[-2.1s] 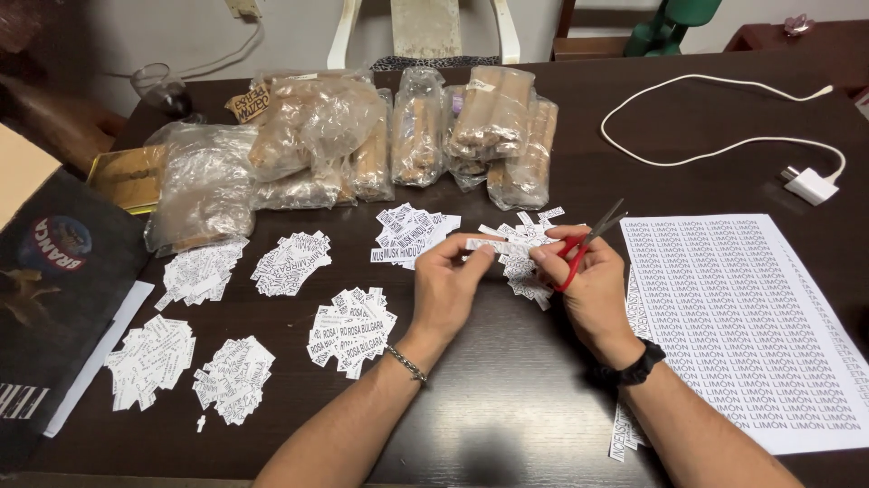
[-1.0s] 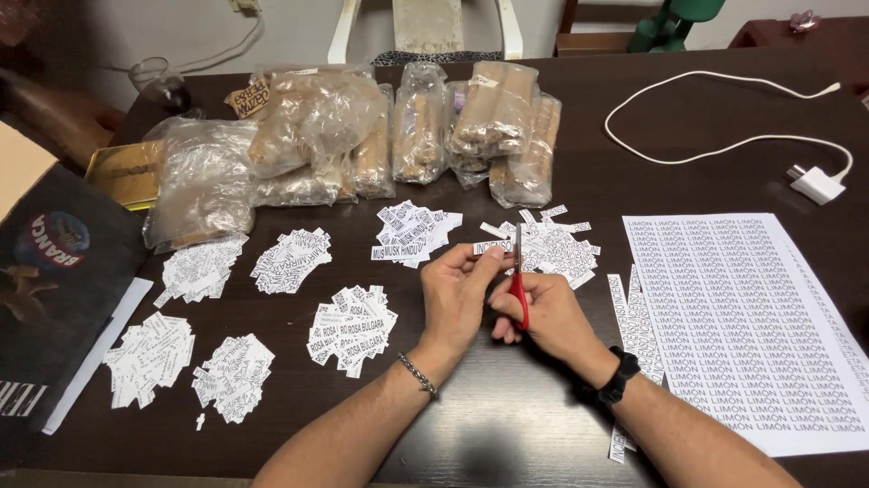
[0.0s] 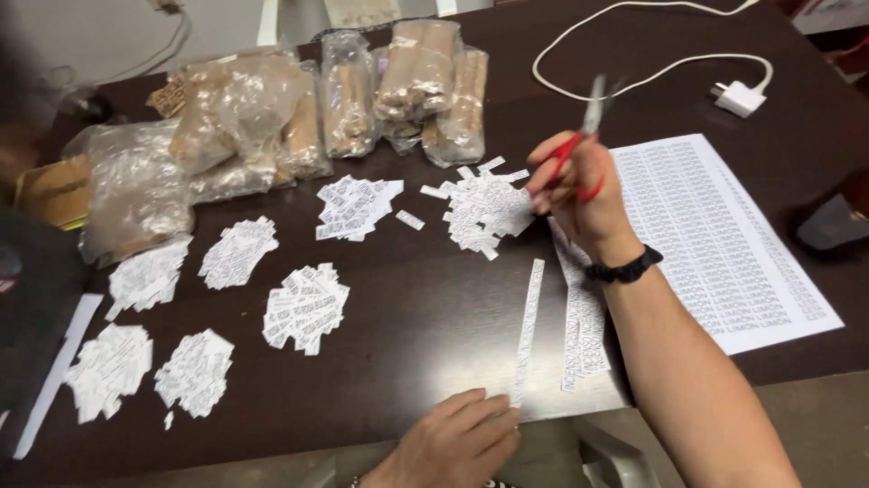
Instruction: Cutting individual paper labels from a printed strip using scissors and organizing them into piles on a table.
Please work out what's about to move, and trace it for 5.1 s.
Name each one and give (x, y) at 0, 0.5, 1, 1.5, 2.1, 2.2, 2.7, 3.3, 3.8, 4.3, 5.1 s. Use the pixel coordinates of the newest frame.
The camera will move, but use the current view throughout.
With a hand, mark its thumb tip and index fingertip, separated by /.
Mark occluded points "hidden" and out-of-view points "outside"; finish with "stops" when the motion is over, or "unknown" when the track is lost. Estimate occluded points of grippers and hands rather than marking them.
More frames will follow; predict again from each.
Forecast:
red-handled scissors: (585, 138) (472, 236) (453, 299) (468, 248) (478, 215) (454, 241) (449, 238) (474, 221) (471, 217) (440, 240) (502, 198)
printed INCIENSO paper strip: (527, 333) (496, 342) (443, 353) (377, 308) (333, 200) (352, 201) (381, 221) (366, 229) (368, 204) (395, 215) (394, 227)
left hand: (508, 428)/(508, 439) (490, 420)/(493, 426) (431, 377)/(434, 377) (339, 339)/(287, 288) (354, 181)/(367, 190) (381, 184)/(391, 192) (417, 207)/(424, 211) (419, 211)/(422, 213) (386, 197)/(395, 208) (417, 209)/(424, 219) (437, 218)/(437, 210)
right hand: (585, 138)/(535, 159) (454, 278)/(435, 256) (454, 358)/(440, 339) (439, 297)/(442, 280) (444, 246)/(443, 228) (424, 276)/(425, 252) (422, 267)/(430, 267) (439, 235)/(439, 229) (444, 229)/(440, 220) (406, 268)/(415, 269) (451, 214)/(462, 196)

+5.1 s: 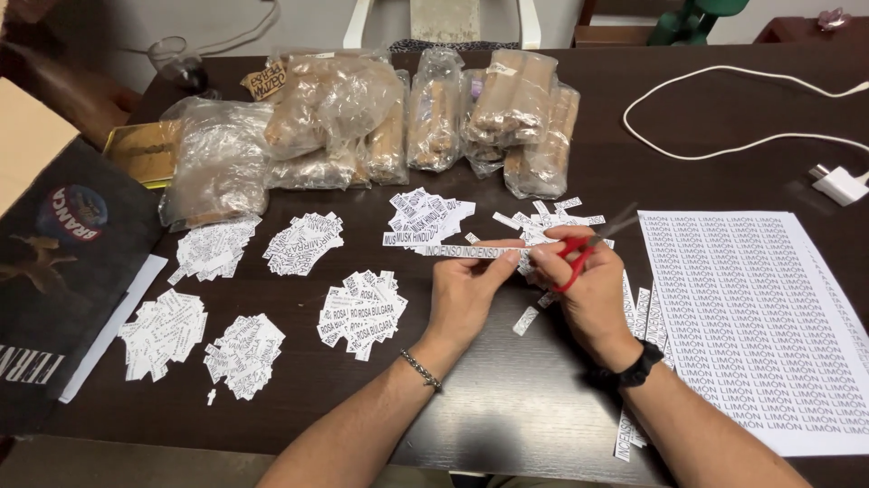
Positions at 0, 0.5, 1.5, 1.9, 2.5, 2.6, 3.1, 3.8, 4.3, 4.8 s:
red-handled scissors: (589, 245) (528, 272) (562, 257) (595, 241) (518, 278) (518, 278) (529, 278) (730, 203) (744, 206) (743, 203)
printed INCIENSO paper strip: (472, 252) (472, 225) (483, 247) (508, 242) (516, 245) (514, 245) (498, 243) hidden hidden hidden
printed INCIENSO paper strip: hidden hidden hidden hidden hidden hidden hidden (636, 376) (636, 376) (574, 411)
small cut paper label: (486, 248) (486, 248) (486, 248) (486, 248) (486, 248) (486, 248) (486, 248) (486, 248) (536, 245) hidden
small cut paper label: (525, 320) (525, 320) (525, 320) (525, 320) hidden hidden hidden (548, 308) hidden hidden
left hand: (522, 253)/(521, 244) (480, 228)/(484, 240) (506, 249)/(510, 258) (496, 245)/(497, 248) (504, 251)/(508, 255) (505, 249)/(508, 255) (504, 246)/(508, 255) (561, 434)/(553, 342) (581, 324)/(555, 245) (566, 477)/(555, 476)
right hand: (533, 251)/(545, 235) (498, 297)/(493, 280) (514, 264)/(518, 254) (540, 245)/(554, 229) (481, 299)/(488, 301) (480, 298)/(486, 300) (511, 294)/(500, 304) (751, 195)/(678, 201) (763, 191)/(691, 195) (748, 190)/(682, 193)

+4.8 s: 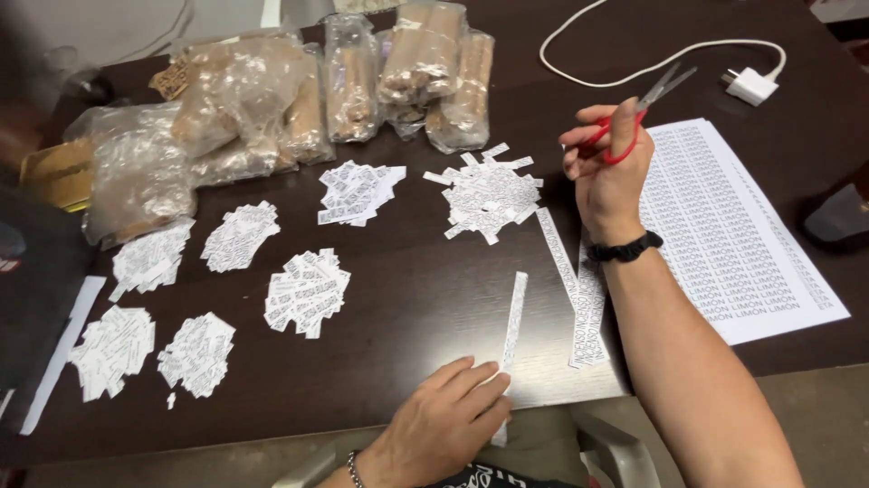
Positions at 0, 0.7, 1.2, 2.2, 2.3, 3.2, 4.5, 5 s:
red-handled scissors: (633, 115) (453, 261) (479, 232) (449, 231) (451, 231) (513, 185) (490, 203) (475, 210)
printed INCIENSO paper strip: (512, 346) (388, 315) (393, 273) (392, 205) (392, 205) (402, 198) (393, 217) (396, 192)
left hand: (507, 406)/(499, 407) (380, 330)/(358, 298) (429, 282)/(429, 292) (427, 195)/(435, 211) (427, 196)/(435, 210) (405, 198)/(412, 205) (424, 199)/(428, 197) (398, 188)/(408, 202)
right hand: (632, 100)/(581, 117) (421, 310)/(426, 297) (441, 279)/(438, 258) (416, 259)/(419, 255) (417, 259)/(419, 255) (461, 201)/(474, 187) (443, 221)/(452, 205) (441, 226)/(444, 217)

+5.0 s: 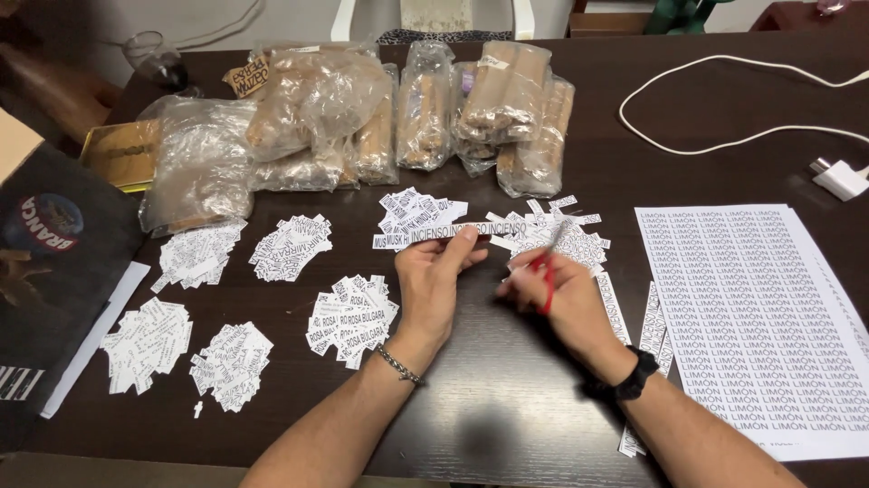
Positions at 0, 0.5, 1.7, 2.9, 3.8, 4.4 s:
red-handled scissors: (546, 263) (511, 282) (538, 269) (516, 281) (770, 195) (704, 199)
printed INCIENSO paper strip: (468, 230) (489, 249) (482, 227) (490, 250) hidden hidden
printed INCIENSO paper strip: (614, 312) (614, 312) (614, 312) (614, 312) (614, 312) (613, 351)
left hand: (477, 230)/(479, 243) (503, 249)/(506, 260) (471, 235)/(476, 242) (501, 249)/(504, 255) (527, 290)/(521, 265) outside/(627, 380)
right hand: (509, 273)/(510, 263) (473, 306)/(472, 303) (504, 285)/(500, 275) (482, 305)/(486, 310) (747, 172)/(707, 180) (684, 180)/(660, 195)

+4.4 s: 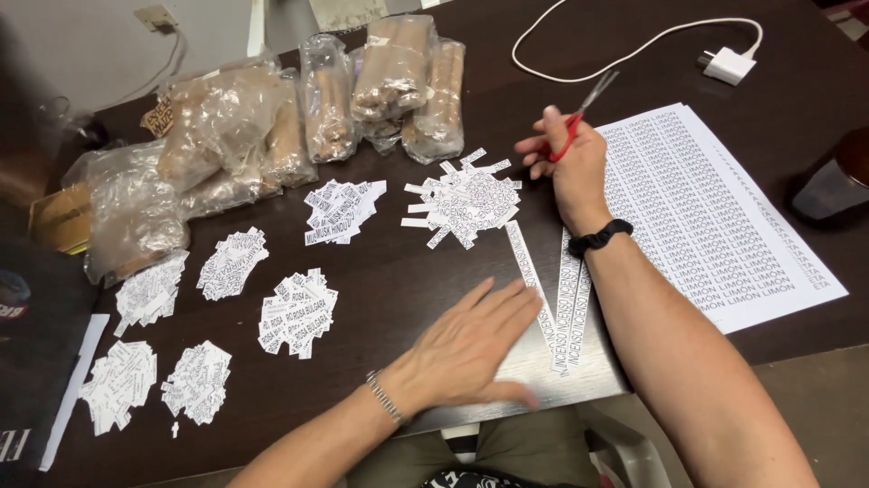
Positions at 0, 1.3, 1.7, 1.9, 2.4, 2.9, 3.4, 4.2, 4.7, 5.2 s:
red-handled scissors: (576, 119) (435, 261) (450, 239) (456, 233) (426, 245) (421, 241) (422, 243) (478, 184) (421, 242) (425, 241)
printed INCIENSO paper strip: (531, 282) (408, 312) (367, 294) (372, 290) (358, 226) (372, 232) (370, 234) (383, 214) (383, 220) (372, 229)
left hand: (539, 410)/(541, 304) (416, 316)/(412, 299) (418, 284)/(404, 277) (406, 268)/(415, 282) (367, 198)/(373, 192) (392, 215)/(396, 218) (389, 217)/(394, 218) (379, 215)/(384, 214) (387, 216)/(395, 220) (387, 217)/(395, 221)
right hand: (551, 106)/(541, 126) (427, 311)/(429, 302) (427, 287)/(422, 262) (428, 278)/(423, 253) (405, 284)/(408, 260) (396, 275)/(404, 272) (397, 273)/(404, 273) (428, 206)/(441, 205) (396, 277)/(399, 267) (400, 270)/(410, 273)

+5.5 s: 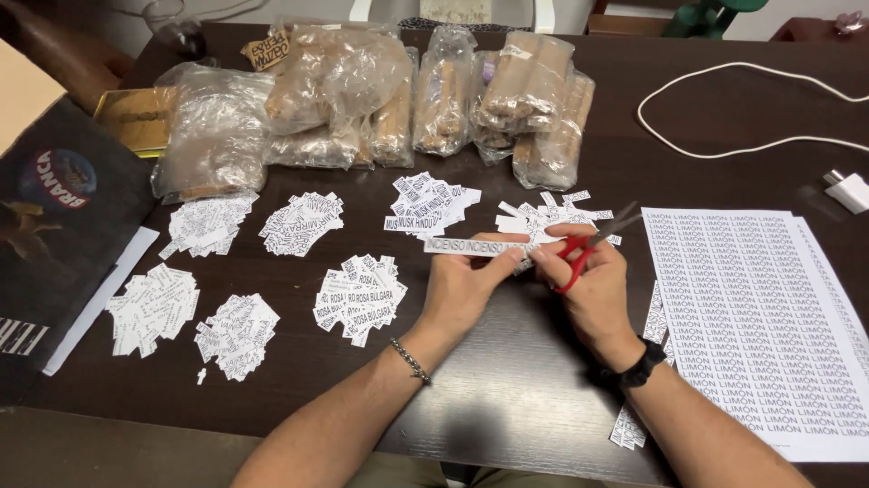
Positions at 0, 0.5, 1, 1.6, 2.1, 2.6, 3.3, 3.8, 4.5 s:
red-handled scissors: (592, 243) (525, 271) (524, 273) (545, 262) (592, 235) (522, 277) (524, 273) (724, 204) (753, 454)
printed INCIENSO paper strip: (482, 248) (477, 216) (501, 237) (484, 239) (510, 226) (522, 232) (505, 233) hidden hidden
printed INCIENSO paper strip: hidden hidden (649, 327) (649, 327) (649, 327) (649, 327) (649, 327) (649, 327) (648, 446)
left hand: (525, 251)/(519, 242) (483, 220)/(485, 228) (512, 241)/(514, 252) (511, 240)/(511, 251) (491, 232)/(492, 241) (505, 242)/(508, 251) (504, 241)/(509, 249) (554, 309)/(492, 311) (566, 486)/outside
right hand: (536, 252)/(548, 232) (492, 297)/(490, 277) (485, 296)/(483, 292) (504, 274)/(508, 277) (540, 244)/(550, 227) (486, 300)/(484, 286) (488, 294)/(492, 302) (743, 205)/(662, 214) (685, 450)/(661, 425)

